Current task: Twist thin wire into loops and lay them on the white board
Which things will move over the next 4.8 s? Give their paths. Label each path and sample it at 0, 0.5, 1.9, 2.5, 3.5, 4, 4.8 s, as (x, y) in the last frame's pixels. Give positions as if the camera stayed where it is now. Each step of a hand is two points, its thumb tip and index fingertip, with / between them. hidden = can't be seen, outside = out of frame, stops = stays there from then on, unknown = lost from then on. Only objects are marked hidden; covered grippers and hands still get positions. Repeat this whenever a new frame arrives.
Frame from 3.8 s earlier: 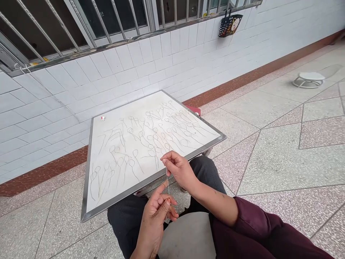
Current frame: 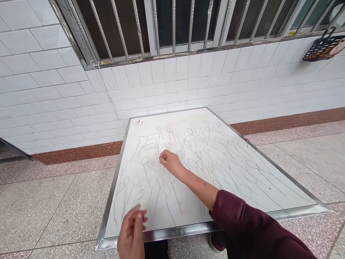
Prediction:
thin wire piece: (159, 164) (161, 193) (160, 209) (157, 201) (136, 152) (136, 148) (136, 148)
left hand: (142, 203)/(138, 197) (154, 185)/(148, 180) (158, 203)/(139, 187) (153, 208)/(137, 191) unknown
right hand: (162, 159)/(162, 161) (168, 193)/(165, 193) (170, 220)/(159, 212) (160, 205)/(155, 196) (134, 150)/(136, 149) unknown

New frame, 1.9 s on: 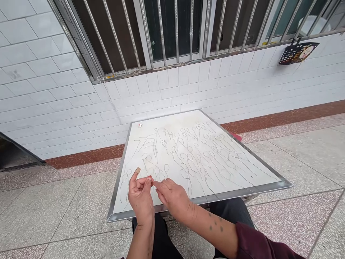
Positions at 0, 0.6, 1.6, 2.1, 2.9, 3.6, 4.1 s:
thin wire piece: (153, 181) (151, 178) (138, 150) (137, 147) stops
thin wire with a loop: (166, 181) (166, 181) (166, 181) (166, 181) (166, 181) (172, 180) (175, 176)
right hand: (160, 189)/(152, 184) (154, 180)/(150, 176) (135, 149)/(137, 148) unknown

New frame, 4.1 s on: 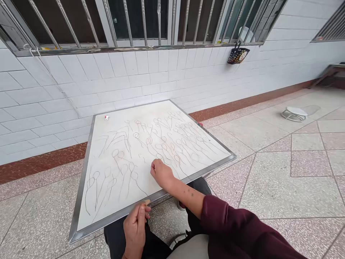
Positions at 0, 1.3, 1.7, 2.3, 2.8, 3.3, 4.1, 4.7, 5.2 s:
thin wire with a loop: (153, 171) (175, 204) (186, 202) (198, 207) (194, 201) (209, 219) (210, 222) (206, 205) (208, 218)
left hand: (143, 206)/(148, 203) (169, 199)/(162, 187) (181, 201)/(172, 187) (180, 200)/(172, 184) (181, 204)/(172, 183) (180, 207)/(177, 190) (180, 208)/(170, 185) (164, 200)/(152, 184) (177, 199)/(168, 188)
right hand: (153, 170)/(152, 170) (172, 208)/(169, 197) (182, 199)/(180, 189) (192, 192)/(184, 183) (188, 195)/(184, 194) (191, 200)/(183, 203) (190, 199)/(182, 201) (196, 188)/(191, 189) (192, 195)/(189, 197)

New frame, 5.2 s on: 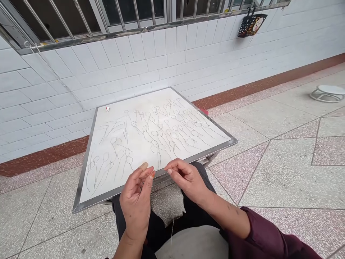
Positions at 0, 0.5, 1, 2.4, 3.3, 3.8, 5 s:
thin wire with a loop: (172, 189) (169, 176) (177, 182) (179, 214) (169, 201) (171, 211) (165, 211)
left hand: (152, 175)/(145, 165) (156, 163)/(149, 153) (160, 166)/(152, 151) (166, 179)/(161, 160) (158, 177)/(153, 161) (160, 178)/(156, 162) (159, 177)/(150, 160)
right hand: (168, 171)/(166, 173) (164, 171)/(162, 172) (169, 166)/(164, 161) (168, 176)/(168, 181) (163, 175)/(159, 176) (166, 172)/(161, 178) (168, 173)/(165, 175)

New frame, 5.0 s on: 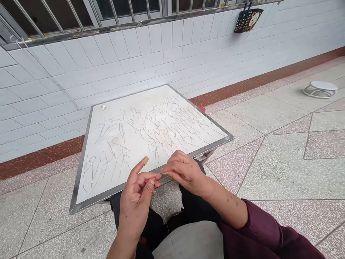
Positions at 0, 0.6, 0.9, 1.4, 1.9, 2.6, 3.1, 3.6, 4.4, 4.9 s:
thin wire with a loop: (162, 210) (162, 196) (162, 192) (166, 203) (165, 187) (156, 175) (155, 178) (153, 178) (156, 177) (156, 179)
left hand: (155, 176)/(147, 159) (158, 179)/(148, 162) (155, 179)/(144, 162) (151, 175)/(142, 162) (162, 176)/(154, 163) (147, 174)/(143, 166) (147, 180)/(143, 167) (142, 181)/(137, 169) (151, 181)/(150, 166) (152, 181)/(154, 166)
right hand: (165, 172)/(162, 174) (167, 172)/(163, 176) (167, 168)/(167, 163) (163, 166)/(157, 166) (159, 168)/(152, 168) (161, 173)/(154, 172) (164, 173)/(156, 177) (159, 179)/(155, 174) (163, 174)/(157, 175) (164, 175)/(157, 178)

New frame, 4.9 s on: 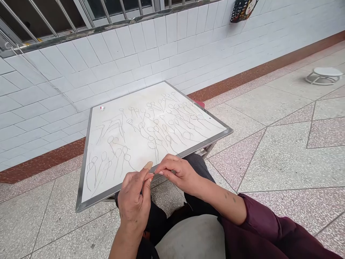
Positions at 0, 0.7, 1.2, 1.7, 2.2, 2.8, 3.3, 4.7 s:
thin wire with a loop: (154, 175) (156, 176) (155, 174) (154, 173) (166, 195) (158, 182) (153, 181) (151, 180)
left hand: (150, 178)/(151, 163) (151, 177)/(151, 162) (148, 173)/(148, 158) (147, 169)/(147, 154) (145, 170)/(149, 155) (151, 181)/(145, 170) (147, 174)/(140, 166) (147, 174)/(139, 162)
right hand: (162, 171)/(155, 174) (156, 178)/(155, 173) (156, 176)/(154, 172) (155, 177)/(152, 174) (155, 178)/(153, 181) (157, 178)/(156, 181) (152, 189)/(152, 181) (154, 183)/(152, 185)

